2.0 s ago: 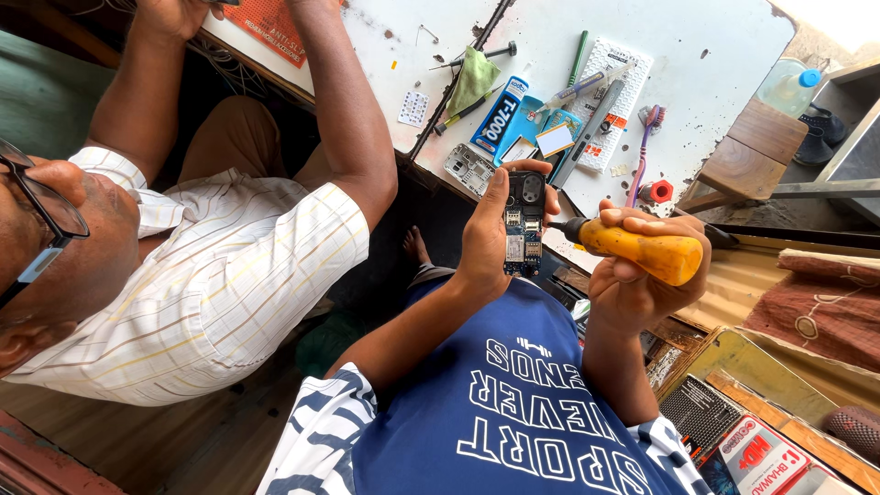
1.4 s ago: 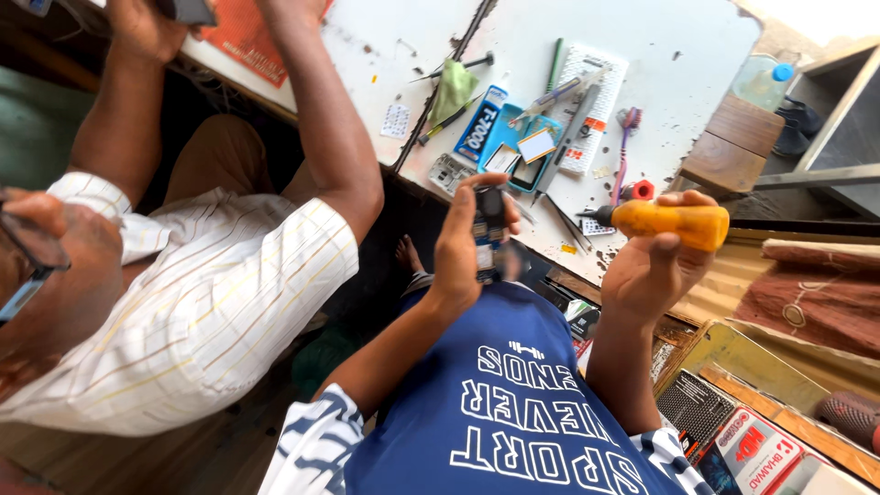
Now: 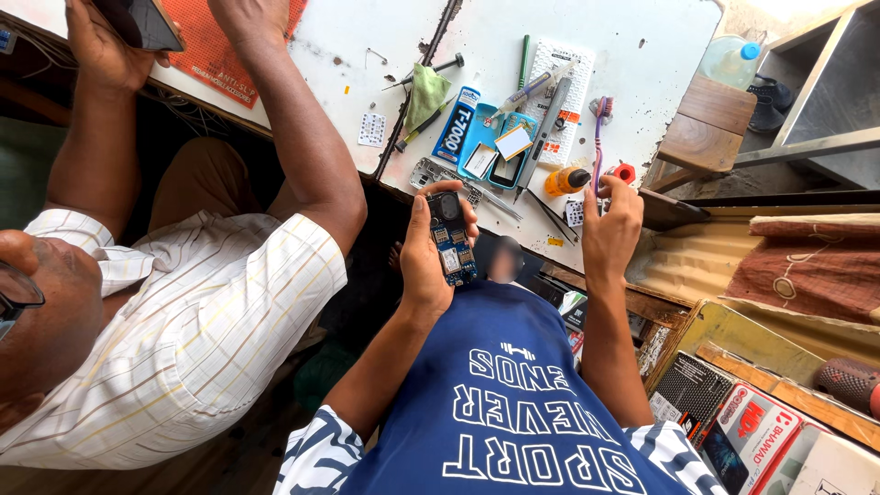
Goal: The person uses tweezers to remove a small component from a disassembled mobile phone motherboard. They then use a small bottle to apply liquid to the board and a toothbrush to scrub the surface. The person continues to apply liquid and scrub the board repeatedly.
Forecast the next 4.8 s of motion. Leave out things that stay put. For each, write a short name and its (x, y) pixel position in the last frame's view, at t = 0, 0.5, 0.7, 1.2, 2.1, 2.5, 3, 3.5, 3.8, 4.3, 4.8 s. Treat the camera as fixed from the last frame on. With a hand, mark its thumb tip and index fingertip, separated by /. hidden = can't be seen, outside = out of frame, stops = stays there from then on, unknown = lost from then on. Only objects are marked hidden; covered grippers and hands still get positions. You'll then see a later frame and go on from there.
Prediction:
blue phone motherboard: (451, 238) (454, 228) (457, 224) (441, 212) (428, 205) (429, 206) (430, 207) (428, 207) (426, 220) (437, 230) (431, 217)
pink and purple toothbrush: (598, 154) (599, 237) (509, 284) (497, 290) (491, 284) (484, 259) (495, 278) (493, 265) (489, 265) (488, 258) (477, 272)
left hand: (416, 197)/(455, 187) (415, 191)/(454, 176) (415, 186)/(458, 171) (396, 184)/(430, 164) (378, 179)/(411, 156) (379, 182)/(414, 159) (381, 168)/(418, 151) (376, 178)/(409, 153) (381, 237)/(395, 185) (414, 263)/(417, 203) (399, 235)/(414, 185)
right hand: (589, 190)/(604, 180) (612, 271)/(607, 245) (548, 307)/(545, 276) (519, 316)/(510, 283) (507, 303)/(493, 269) (511, 295)/(496, 259) (512, 295)/(501, 262) (509, 291)/(500, 259) (503, 300)/(497, 267) (500, 298)/(494, 263) (490, 301)/(483, 266)

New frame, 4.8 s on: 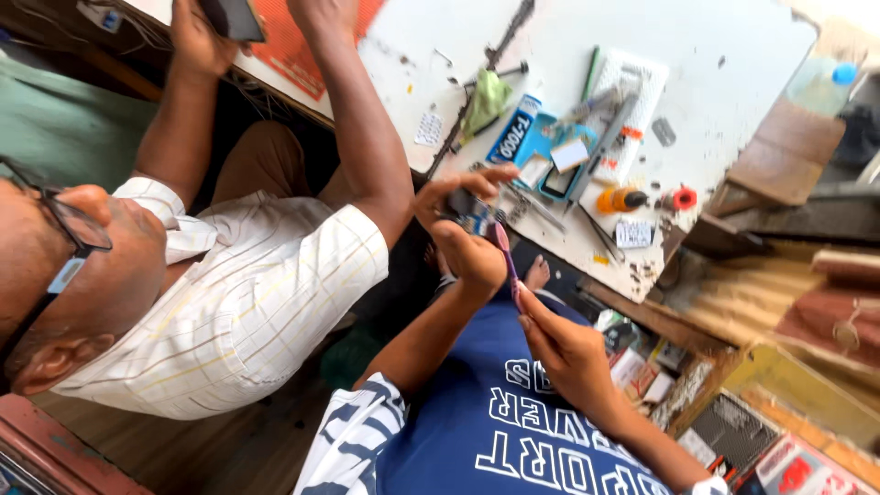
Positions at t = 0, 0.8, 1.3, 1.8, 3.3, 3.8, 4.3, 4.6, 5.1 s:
blue phone motherboard: (472, 214) (498, 215) (495, 208) (493, 214) (491, 219) (492, 211) (497, 213) stops
pink and purple toothbrush: (513, 272) (524, 241) (515, 248) (512, 269) (527, 249) (513, 254) (516, 273) (523, 258) (525, 254)
left hand: (439, 229)/(457, 182) (445, 194)/(497, 167) (452, 187)/(501, 162) (453, 189)/(499, 170) (450, 191)/(489, 170) (457, 182)/(495, 166) (464, 181)/(498, 164) (469, 178)/(505, 164) (462, 175)/(499, 164)
right hand: (522, 304)/(518, 268) (534, 289)/(531, 255) (530, 300)/(529, 264) (524, 307)/(519, 271) (535, 294)/(534, 263) (528, 296)/(526, 267) (527, 301)/(523, 270) (535, 293)/(530, 261) (537, 295)/(533, 258)

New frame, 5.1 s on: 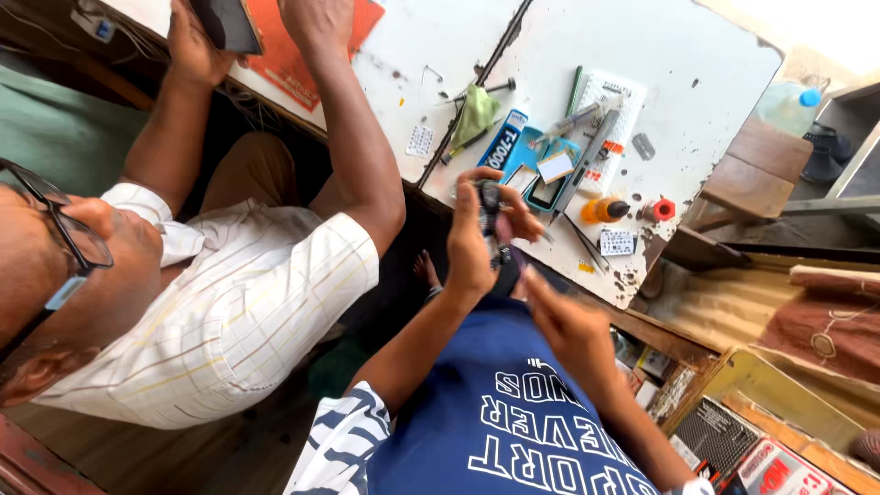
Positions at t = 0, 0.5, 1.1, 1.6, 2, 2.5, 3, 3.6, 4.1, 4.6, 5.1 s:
blue phone motherboard: (492, 224) (486, 227) (478, 208) (471, 210) (468, 204) (466, 202) (468, 202) (477, 220) (434, 214) (450, 236) (469, 244)
pink and purple toothbrush: (518, 261) (517, 268) (509, 252) (509, 271) (510, 285) (512, 282) (519, 264) (527, 267) (554, 278) (612, 291) (624, 192)
left hand: (458, 183)/(495, 173) (453, 182)/(490, 171) (436, 179)/(473, 162) (426, 187)/(458, 167) (423, 180)/(458, 158) (427, 186)/(457, 163) (420, 169)/(463, 154) (423, 198)/(464, 176) (380, 195)/(418, 166) (418, 199)/(447, 187) (455, 202)/(464, 184)
right hand: (529, 302)/(527, 266) (530, 304)/(526, 271) (524, 313)/(523, 279) (525, 319)/(521, 286) (523, 323)/(518, 286) (523, 317)/(519, 283) (535, 309)/(534, 275) (541, 323)/(538, 279) (561, 312)/(564, 279) (604, 326)/(612, 299) (611, 235)/(631, 205)

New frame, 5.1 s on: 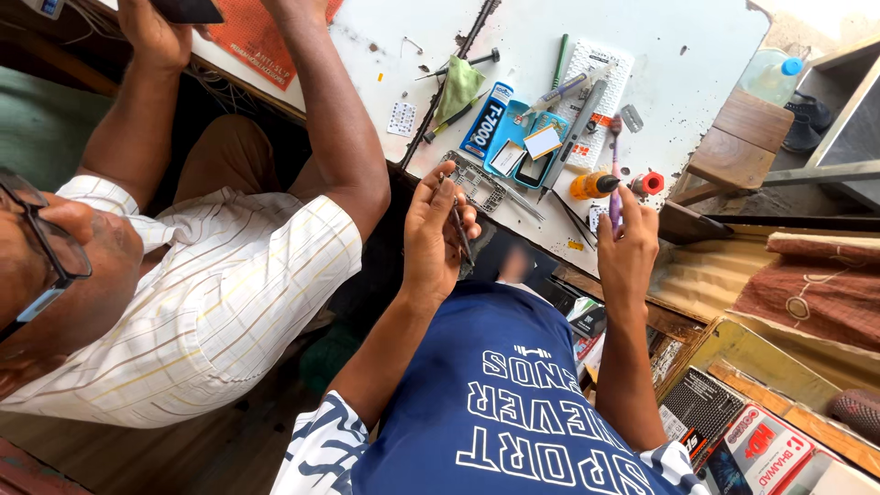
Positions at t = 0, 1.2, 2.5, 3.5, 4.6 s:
blue phone motherboard: (459, 227) (504, 220) (512, 243) (517, 231) (523, 240)
orange squeeze bottle with black nozzle: (593, 186) (593, 186) (593, 186) (647, 254) (583, 271)
left hand: (444, 183)/(453, 165) (490, 236)/(483, 161) (501, 258)/(496, 170) (507, 232)/(513, 182) (503, 234)/(519, 188)
right hand: (602, 216)/(621, 185) (533, 262)/(541, 232) (588, 214)/(643, 184) (617, 268)/(659, 245) (573, 281)/(613, 257)

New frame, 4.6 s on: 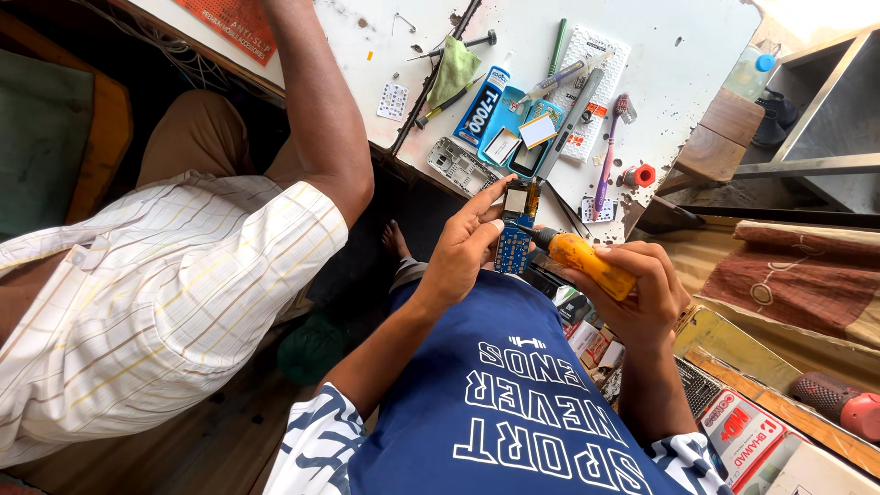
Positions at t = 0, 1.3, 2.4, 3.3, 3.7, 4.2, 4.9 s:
orange squeeze bottle with black nozzle: (584, 263) (629, 252) (591, 257) (579, 256) (610, 251) (623, 258) (628, 251)
left hand: (498, 223)/(513, 176) (515, 219)/(520, 170) (508, 220)/(515, 161) (510, 219)/(517, 164) (507, 205)/(516, 170) (525, 221)/(527, 173) (514, 206)/(518, 168)
right hand: (568, 272)/(609, 248) (613, 265)/(657, 248) (567, 266)/(614, 250) (559, 262)/(601, 245) (588, 257)/(635, 244) (598, 262)/(648, 249) (618, 255)/(649, 248)

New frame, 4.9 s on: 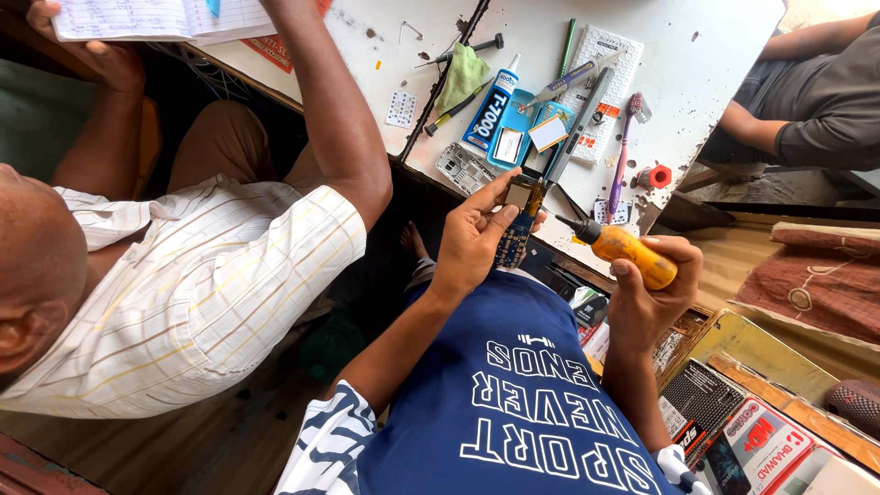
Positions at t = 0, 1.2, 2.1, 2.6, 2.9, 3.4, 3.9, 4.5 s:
blue phone motherboard: (518, 223) (522, 220) (528, 222) (533, 218) (537, 208) (539, 195) stops
orange squeeze bottle with black nozzle: (628, 253) (627, 253) (643, 254) (613, 233) (611, 221) (609, 207) (672, 189) (672, 196)
left hand: (515, 211)/(519, 172) (521, 202)/(524, 167) (505, 194)/(525, 166) (510, 194)/(531, 162) (518, 183)/(537, 149) (520, 171)/(539, 137) (537, 193)/(540, 137) (541, 192)/(540, 140)
right hand: (621, 258)/(653, 250) (624, 261)/(650, 247) (643, 265)/(665, 236) (595, 250)/(627, 209) (594, 236)/(624, 201) (591, 223)/(623, 188) (686, 198)/(689, 168) (699, 205)/(711, 176)

